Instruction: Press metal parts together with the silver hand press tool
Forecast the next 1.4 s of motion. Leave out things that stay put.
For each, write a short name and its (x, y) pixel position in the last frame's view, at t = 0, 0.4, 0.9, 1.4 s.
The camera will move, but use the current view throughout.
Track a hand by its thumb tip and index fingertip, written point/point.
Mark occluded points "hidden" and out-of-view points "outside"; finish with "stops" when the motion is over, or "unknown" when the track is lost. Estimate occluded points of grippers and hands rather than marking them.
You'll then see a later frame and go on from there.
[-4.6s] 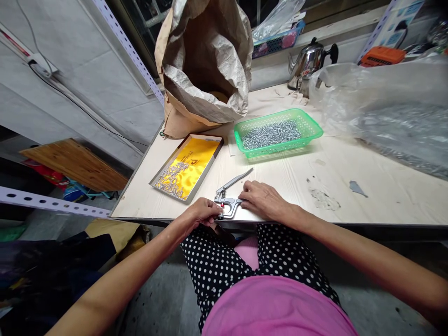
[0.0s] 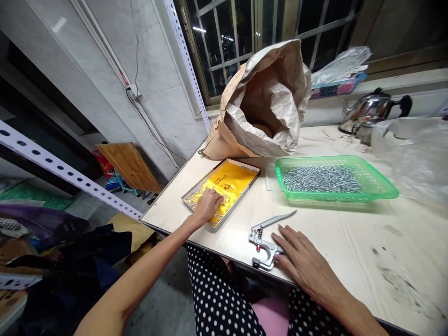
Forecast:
left hand: (222, 198)/(223, 202) (230, 198)/(228, 200) (228, 199)/(231, 201) (261, 246)/(257, 246)

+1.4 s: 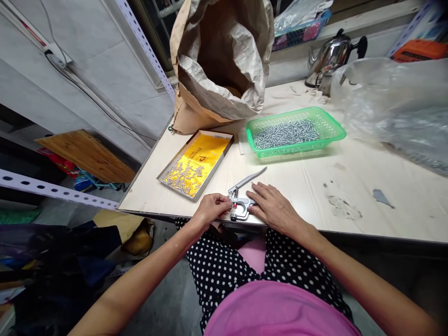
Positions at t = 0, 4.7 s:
left hand: (234, 204)/(232, 205) (227, 217)/(223, 215)
right hand: (250, 207)/(247, 194) (244, 216)/(238, 201)

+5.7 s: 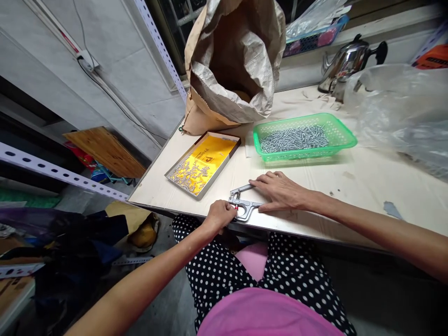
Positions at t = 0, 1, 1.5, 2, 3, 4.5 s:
silver hand press tool: (246, 204) hidden hidden (247, 202) (241, 197) (248, 183)

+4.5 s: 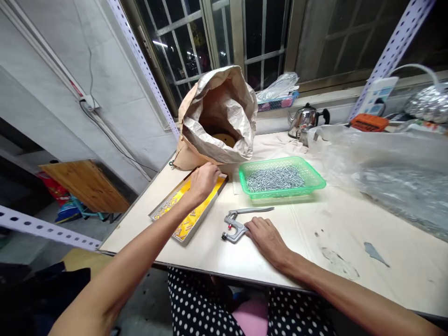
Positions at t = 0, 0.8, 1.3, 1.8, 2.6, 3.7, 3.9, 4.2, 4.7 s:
silver hand press tool: (238, 226) (234, 230) (238, 241) (238, 240) (238, 245) (240, 248) (241, 247) (241, 247) (245, 252)
small metal pin: hidden hidden (230, 251) (230, 251) (227, 255) (228, 259) (229, 258) stops
left hand: (218, 172)/(219, 174) (207, 195)/(211, 198) (235, 249)/(228, 255) (235, 250)/(231, 256) (230, 252)/(227, 259) (230, 258)/(227, 264) (232, 257)/(227, 265) stops
right hand: (246, 230)/(247, 232) (243, 233)/(243, 232) (246, 242)/(248, 241) (246, 242)/(248, 241) (246, 244)/(249, 245) (247, 249)/(250, 248) (252, 228)/(248, 226) (251, 215)/(251, 218) (262, 220)/(262, 223)

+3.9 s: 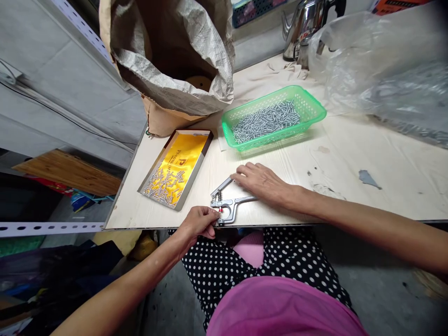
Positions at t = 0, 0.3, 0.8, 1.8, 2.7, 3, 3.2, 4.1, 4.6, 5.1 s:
silver hand press tool: (230, 203) (231, 202) (236, 205) (241, 207) (239, 206) (238, 205) (238, 205) (236, 201) (243, 198) (236, 203)
left hand: (223, 213)/(219, 220) (224, 212)/(220, 219) (225, 212)/(223, 219) (231, 212)/(226, 219) (234, 214)/(226, 220) (229, 214)/(226, 219) (228, 214)/(226, 219) (234, 209)/(229, 193) (248, 198)/(242, 196) (236, 199)/(233, 185)
right hand: (239, 183)/(236, 182) (238, 169)/(239, 173) (250, 172)/(251, 175) (266, 186)/(264, 191) (258, 172)/(256, 175) (250, 177)/(252, 177) (248, 199)/(256, 181) (249, 202)/(250, 184) (245, 199)/(251, 192) (247, 207)/(241, 182)

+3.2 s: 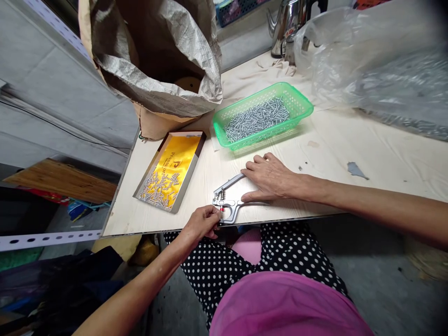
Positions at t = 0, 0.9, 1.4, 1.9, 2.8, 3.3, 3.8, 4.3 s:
silver hand press tool: (233, 203) (230, 200) (237, 196) (231, 202) (228, 189) stops
left hand: (224, 213)/(222, 218) (229, 208)/(223, 192) (242, 197)/(237, 195) (230, 198)/(227, 185) (205, 152)/(205, 146) (167, 174)/(171, 176) (173, 176)/(177, 180) (191, 187)/(193, 187)
right hand: (242, 198)/(250, 179) (243, 200)/(244, 182) (240, 197)/(246, 190) (241, 206)/(235, 181) (237, 189)/(239, 189) (239, 188)/(239, 191) (233, 191)/(235, 190) (234, 190)/(236, 190)

